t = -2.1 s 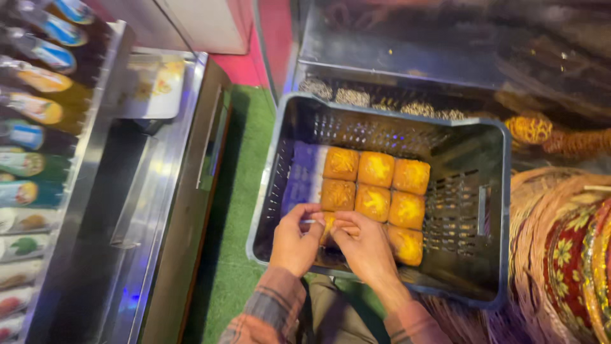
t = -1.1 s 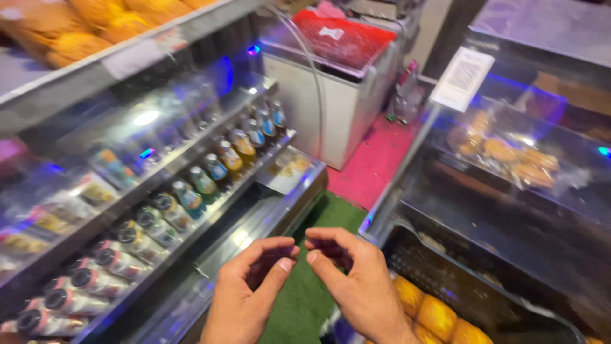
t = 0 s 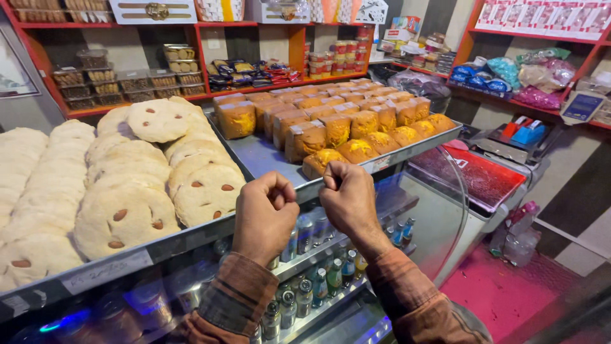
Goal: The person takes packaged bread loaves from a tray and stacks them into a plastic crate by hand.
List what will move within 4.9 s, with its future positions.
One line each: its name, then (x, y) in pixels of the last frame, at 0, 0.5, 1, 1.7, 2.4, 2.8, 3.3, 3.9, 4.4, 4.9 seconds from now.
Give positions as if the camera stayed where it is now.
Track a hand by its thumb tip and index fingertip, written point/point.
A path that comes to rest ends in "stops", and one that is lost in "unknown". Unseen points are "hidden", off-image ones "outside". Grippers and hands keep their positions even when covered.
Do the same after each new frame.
golden square bread loaf: (237, 119) (237, 119) (237, 119) (236, 124) (243, 127) (245, 128) (244, 127) (238, 118) (240, 107) (239, 111)
left hand: (288, 206)/(293, 202) (287, 145)/(267, 128) (254, 125)/(243, 122) (233, 122)/(224, 124) (242, 135)/(224, 110) (243, 142)/(224, 116) (247, 143)/(225, 115) (240, 129)/(210, 107) (249, 102)/(220, 98) (243, 94)/(221, 107)
right hand: (330, 191)/(333, 192) (282, 145)/(283, 124) (272, 130)/(266, 130) (252, 127)/(244, 116) (258, 133)/(250, 108) (261, 138)/(251, 108) (261, 140)/(249, 112) (253, 124)/(243, 97) (249, 100)/(244, 87) (248, 105)/(249, 109)

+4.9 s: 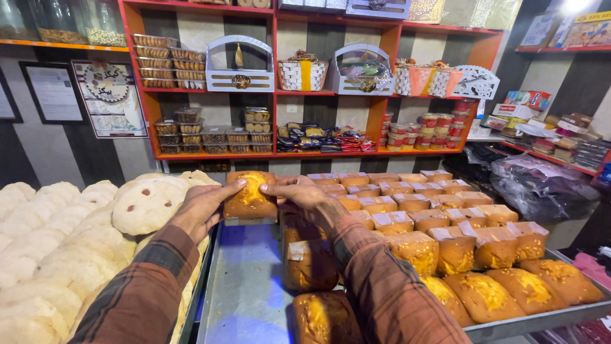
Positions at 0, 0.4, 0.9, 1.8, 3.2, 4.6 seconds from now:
golden square bread loaf: (250, 195) (254, 199) (256, 221) outside hidden outside
left hand: (248, 181)/(233, 187) (252, 189)/(240, 194) (263, 210)/(248, 210) outside/(217, 335) unknown
right hand: (262, 190)/(270, 190) (264, 193)/(274, 191) (265, 217)/(275, 203) outside unknown

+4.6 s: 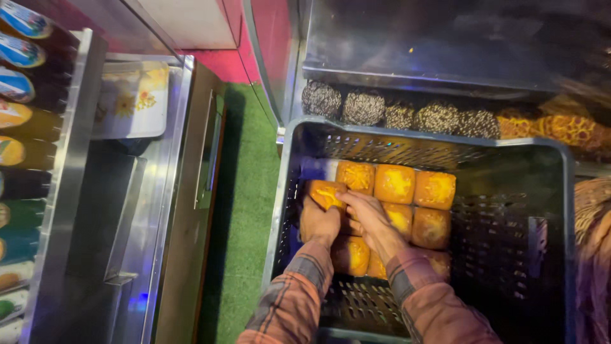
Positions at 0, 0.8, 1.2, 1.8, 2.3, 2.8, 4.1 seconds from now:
golden square bread loaf: (327, 195) (325, 183) (321, 185) (318, 182) stops
left hand: (334, 206)/(315, 198) (324, 194)/(313, 198) (320, 204)/(317, 212) (324, 200)/(323, 207) (327, 201)/(326, 206) (327, 201)/(330, 204) (336, 254)/(337, 235)
right hand: (333, 194)/(346, 192) (331, 183)/(339, 179) (328, 186)/(339, 182) (327, 192)/(337, 179) (333, 200)/(333, 193) (330, 213)/(328, 206) (349, 249)/(345, 231)

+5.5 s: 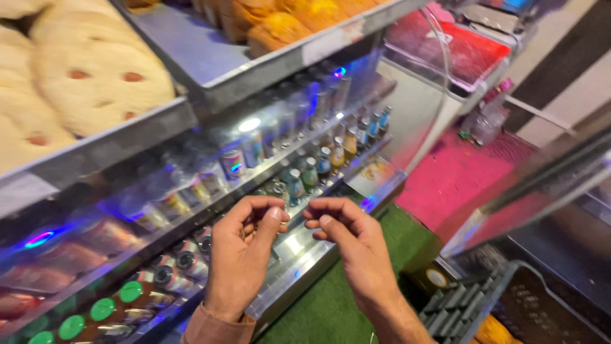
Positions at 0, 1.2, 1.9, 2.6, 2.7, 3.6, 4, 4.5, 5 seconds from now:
left hand: (279, 210)/(284, 204) outside outside outside outside outside outside outside outside
right hand: (321, 220)/(310, 204) outside outside outside outside outside outside outside outside

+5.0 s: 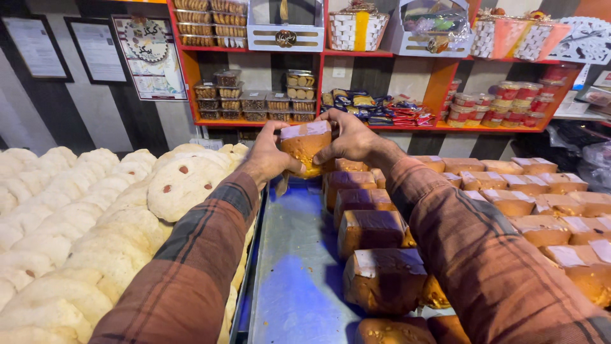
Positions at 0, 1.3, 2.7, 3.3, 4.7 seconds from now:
golden square bread loaf: (306, 148) (333, 163) (381, 165) (355, 154) (345, 164)
thin brown scrap of loaf liner: (282, 185) (289, 177) (296, 176) (305, 214) (305, 214)
left hand: (304, 170)/(290, 129) (291, 152)/(289, 146) (314, 159)/(304, 162) (324, 118)/(317, 143) (346, 156)/(324, 150)
right hand: (312, 163)/(311, 126) (334, 169)/(347, 136) (391, 174)/(395, 139) (366, 157)/(373, 132) (349, 163)/(358, 154)

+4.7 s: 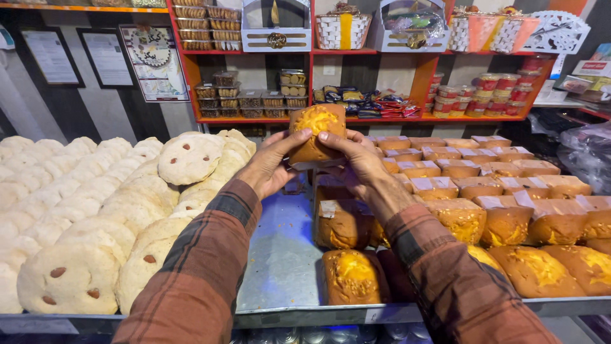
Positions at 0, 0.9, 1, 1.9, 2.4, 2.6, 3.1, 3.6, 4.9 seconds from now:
golden square bread loaf: (317, 136) (324, 143) (318, 150) outside outside outside hidden hidden outside
left hand: (314, 128)/(303, 128) (324, 142)/(304, 125) (316, 153)/(299, 135) outside outside unknown
right hand: (319, 134)/(330, 131) (340, 131)/(342, 139) (345, 153)/(346, 152) outside outside unknown

